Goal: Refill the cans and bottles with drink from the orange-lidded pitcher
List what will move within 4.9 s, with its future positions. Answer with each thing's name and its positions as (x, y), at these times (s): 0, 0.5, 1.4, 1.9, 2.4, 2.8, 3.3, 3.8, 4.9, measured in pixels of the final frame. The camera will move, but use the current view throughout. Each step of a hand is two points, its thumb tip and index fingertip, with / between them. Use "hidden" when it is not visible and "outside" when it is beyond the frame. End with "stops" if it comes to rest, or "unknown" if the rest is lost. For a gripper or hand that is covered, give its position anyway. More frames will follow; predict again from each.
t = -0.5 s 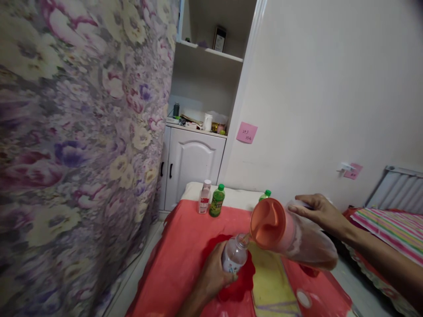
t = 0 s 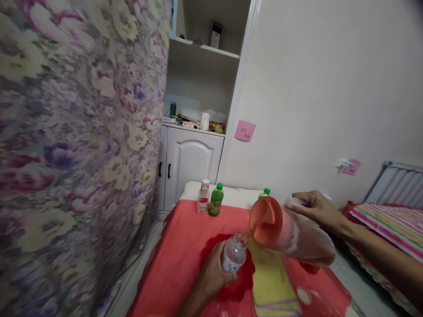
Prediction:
orange-lidded pitcher: (293, 234) (291, 231) (291, 232) (288, 234) (281, 240) (280, 241) (281, 230) (285, 235) (283, 240)
white bottle cap: (303, 296) (303, 296) (303, 296) (303, 296) (303, 296) (303, 296) (303, 296) (303, 296) (297, 304)
left hand: (232, 279)/(234, 245) (232, 278)/(234, 245) (233, 277)/(234, 244) (233, 278)/(235, 244) (234, 275)/(234, 240) (237, 266)/(231, 237) (238, 263)/(229, 239) (238, 265)/(228, 242) (242, 272)/(236, 245)
right hand: (285, 204)/(302, 214) (283, 206)/(300, 214) (282, 206)/(300, 214) (280, 207)/(296, 216) (286, 211)/(297, 225) (297, 220)/(305, 236) (305, 231)/(309, 249) (306, 241)/(299, 246) (297, 312)/(290, 293)

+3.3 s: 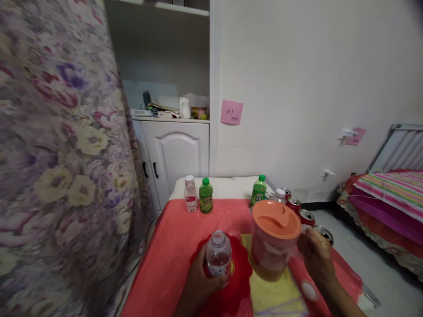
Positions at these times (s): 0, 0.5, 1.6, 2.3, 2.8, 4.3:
orange-lidded pitcher: (273, 240) (278, 243) (277, 250) stops
clear bottle with white label: (219, 258) (219, 259) (223, 269) (223, 275) (224, 273) (220, 276)
white bottle cap: (309, 291) (309, 291) (301, 313) (242, 261) (231, 254) (221, 249)
left hand: (228, 275)/(219, 244) (228, 277)/(218, 248) (231, 290)/(225, 253) (233, 309)/(228, 255) (229, 303)/(226, 255) (228, 300)/(224, 256)
right hand: (305, 227)/(312, 246) (308, 237)/(300, 242) outside/(292, 298) (240, 275)/(234, 247) (234, 268)/(218, 246) (212, 257)/(226, 236)

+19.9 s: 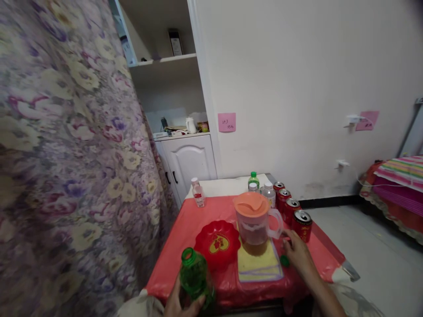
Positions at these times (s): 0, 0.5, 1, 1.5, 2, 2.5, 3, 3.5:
orange-lidded pitcher: (253, 225) (253, 225) (254, 225) (252, 225) (247, 228) (241, 229) (243, 223) (243, 219)
green plastic bottle: (196, 280) (209, 229) (209, 230) (210, 234) (209, 238) stops
left hand: (202, 290)/(194, 268) (214, 236)/(209, 220) (213, 236)/(210, 223) (214, 242)/(212, 227) (214, 249)/(213, 231) (212, 252)/(212, 232) stops
right hand: (285, 239)/(278, 234) (281, 224)/(277, 222) (278, 216)/(273, 225) (274, 211)/(277, 226) (263, 197)/(274, 217) (246, 192)/(259, 213) (239, 189)/(257, 203) (233, 186)/(247, 199)

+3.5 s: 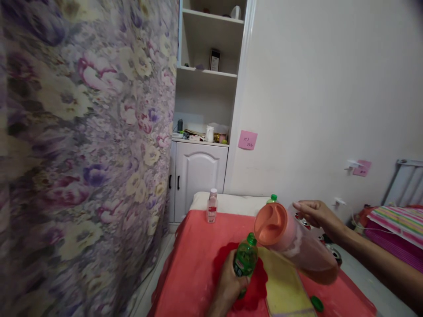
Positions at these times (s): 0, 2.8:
orange-lidded pitcher: (295, 242) (299, 233)
right hand: (293, 203)/(305, 220) (286, 197)/(300, 210)

